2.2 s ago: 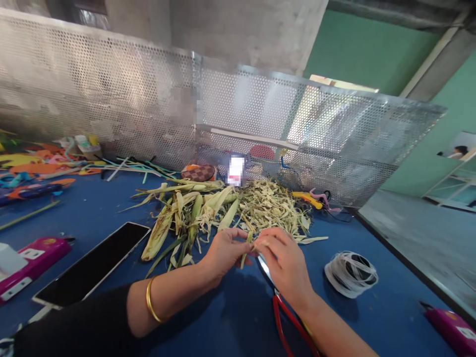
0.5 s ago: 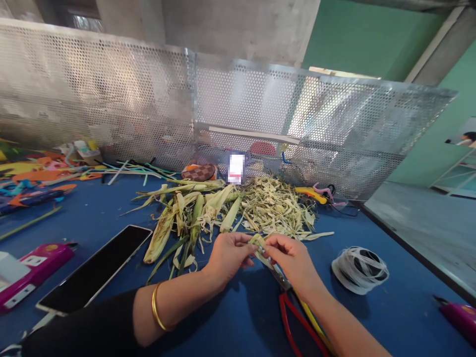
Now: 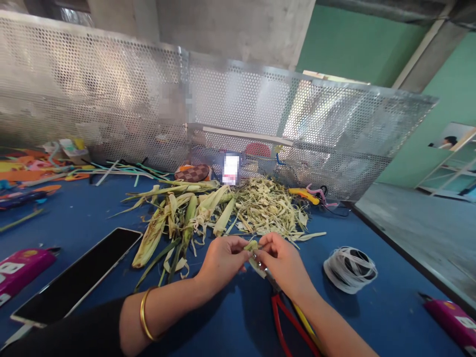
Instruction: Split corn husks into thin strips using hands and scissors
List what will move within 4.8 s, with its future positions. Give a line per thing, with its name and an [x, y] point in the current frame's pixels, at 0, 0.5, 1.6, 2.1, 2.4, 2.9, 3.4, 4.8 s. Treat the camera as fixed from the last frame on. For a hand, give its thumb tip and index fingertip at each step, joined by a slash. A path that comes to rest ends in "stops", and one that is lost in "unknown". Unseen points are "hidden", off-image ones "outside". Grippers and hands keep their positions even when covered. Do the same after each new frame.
small knotted bunch of corn husk strips: [253, 250] [253, 260] [260, 262] [245, 253] [247, 245] [239, 239] [249, 248] [259, 273]
left hand: [252, 253]/[254, 252] [253, 261]/[256, 264] [270, 268]/[254, 281] [262, 253]/[253, 263] [259, 249]/[249, 257] [253, 235]/[247, 234] [258, 244]/[250, 243] [273, 278]/[261, 293]
right hand: [255, 251]/[258, 250] [254, 251]/[252, 256] [263, 238]/[260, 244] [255, 256]/[246, 254] [239, 269]/[235, 269] [245, 283]/[231, 271] [258, 252]/[262, 267] [254, 251]/[254, 261]

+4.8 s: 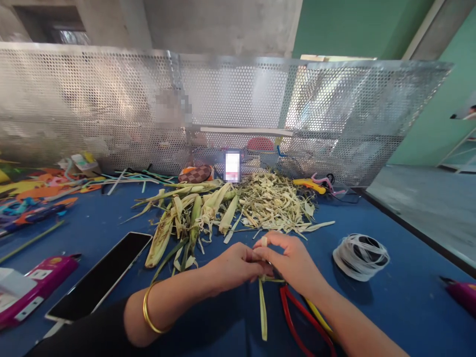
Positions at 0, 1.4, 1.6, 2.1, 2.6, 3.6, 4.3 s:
small knotted bunch of corn husk strips: [263, 266] [250, 243] [250, 244] [254, 236] [265, 244] [257, 246] [261, 254]
left hand: [277, 270]/[267, 285] [261, 237]/[256, 231] [261, 238]/[253, 231] [253, 226]/[252, 228] [269, 247]/[274, 248] [268, 252]/[266, 260] [264, 247]/[262, 263]
right hand: [257, 245]/[258, 254] [256, 264]/[242, 253] [251, 264]/[244, 262] [278, 225]/[276, 225] [271, 230]/[269, 241] [263, 252]/[267, 259] [267, 245]/[264, 248]

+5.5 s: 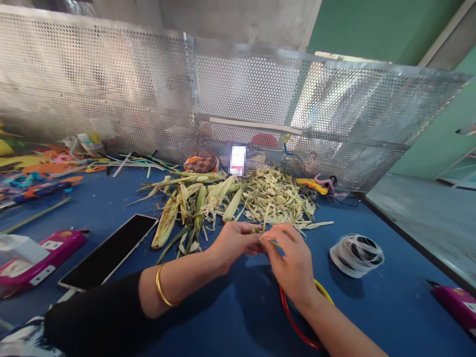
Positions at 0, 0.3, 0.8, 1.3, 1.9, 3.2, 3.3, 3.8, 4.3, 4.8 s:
small knotted bunch of corn husk strips: [262, 234] [262, 234] [256, 229] [263, 234] [266, 235] [262, 236] [262, 237] [264, 250] [270, 256] [268, 247]
left hand: [268, 238]/[267, 232] [271, 241]/[272, 238] [262, 228]/[258, 223] [267, 245]/[270, 247] [272, 245]/[270, 241] [262, 242]/[266, 242] [261, 242]/[266, 244] [261, 253]/[266, 260] [279, 268]/[267, 274] [279, 252]/[265, 263]
right hand: [266, 238]/[261, 243] [265, 232]/[266, 243] [266, 234]/[262, 225] [272, 233]/[268, 238] [269, 234]/[272, 246] [267, 237]/[266, 244] [266, 238]/[267, 246] [266, 239]/[265, 243] [266, 233]/[267, 241] [272, 226]/[272, 234]

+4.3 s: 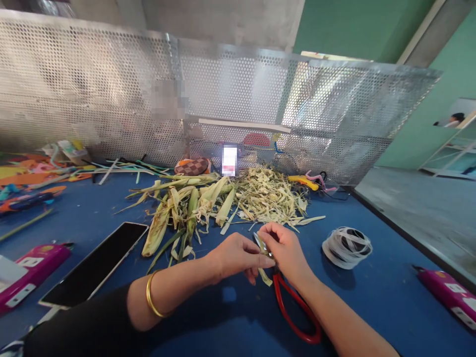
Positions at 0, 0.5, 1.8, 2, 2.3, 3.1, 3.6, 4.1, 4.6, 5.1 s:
small knotted bunch of corn husk strips: [263, 256] [261, 247] [251, 236] [249, 233] [252, 230] [257, 247] [261, 257] [254, 237] [255, 235] [255, 232]
left hand: [272, 267]/[260, 274] [271, 252]/[259, 263] [263, 229]/[255, 238] [260, 226]/[253, 233] [260, 223]/[253, 234] [268, 256]/[262, 257] [268, 260]/[259, 271] [265, 232]/[254, 247] [263, 227]/[260, 241] [265, 236]/[259, 234]
right hand: [259, 233]/[261, 241] [264, 225]/[264, 233] [252, 251]/[246, 251] [250, 259]/[242, 258] [262, 232]/[259, 235] [261, 234]/[258, 236] [261, 230]/[264, 240] [269, 223]/[263, 229] [282, 220]/[278, 216] [255, 250]/[246, 249]

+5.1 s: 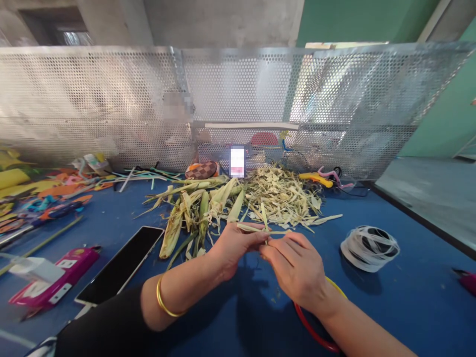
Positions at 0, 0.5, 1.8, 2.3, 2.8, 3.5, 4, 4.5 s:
small knotted bunch of corn husk strips: [266, 233] [266, 235] [269, 254] [267, 240] [270, 243] [269, 240] stops
left hand: [276, 236]/[270, 234] [275, 241]/[269, 237] [282, 254]/[261, 266] [275, 232]/[276, 250] [276, 240]/[277, 255] [275, 245]/[274, 243] [275, 228]/[276, 231] [273, 240]/[274, 234]
right hand: [267, 252]/[258, 250] [263, 266]/[250, 257] [270, 238]/[272, 247] [297, 214]/[289, 215] [281, 223]/[278, 233] [273, 241]/[273, 250] [274, 238]/[270, 243] [275, 237]/[270, 240]

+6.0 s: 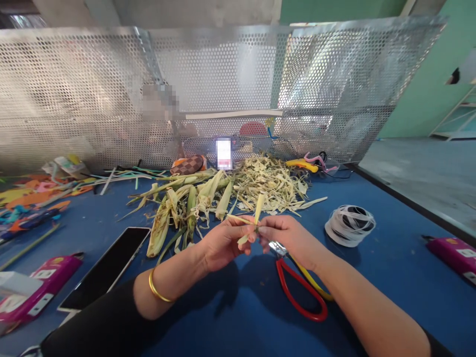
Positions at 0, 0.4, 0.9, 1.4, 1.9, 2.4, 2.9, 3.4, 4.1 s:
small knotted bunch of corn husk strips: [254, 226] [255, 226] [257, 226] [257, 226] [257, 229] [257, 240] [250, 226] [254, 226] [247, 221]
left hand: [260, 231]/[256, 230] [257, 227]/[255, 226] [259, 227]/[260, 227] [257, 216]/[264, 227] [265, 227]/[260, 234] [269, 246]/[262, 259] [256, 226]/[258, 231] [261, 234]/[262, 232] [251, 224]/[250, 224]
right hand: [255, 232]/[257, 239] [257, 229]/[256, 235] [258, 237]/[262, 234] [266, 231]/[257, 222] [268, 219]/[264, 227] [257, 230]/[259, 238] [257, 237]/[245, 227] [245, 254]/[244, 258] [249, 238]/[252, 247]

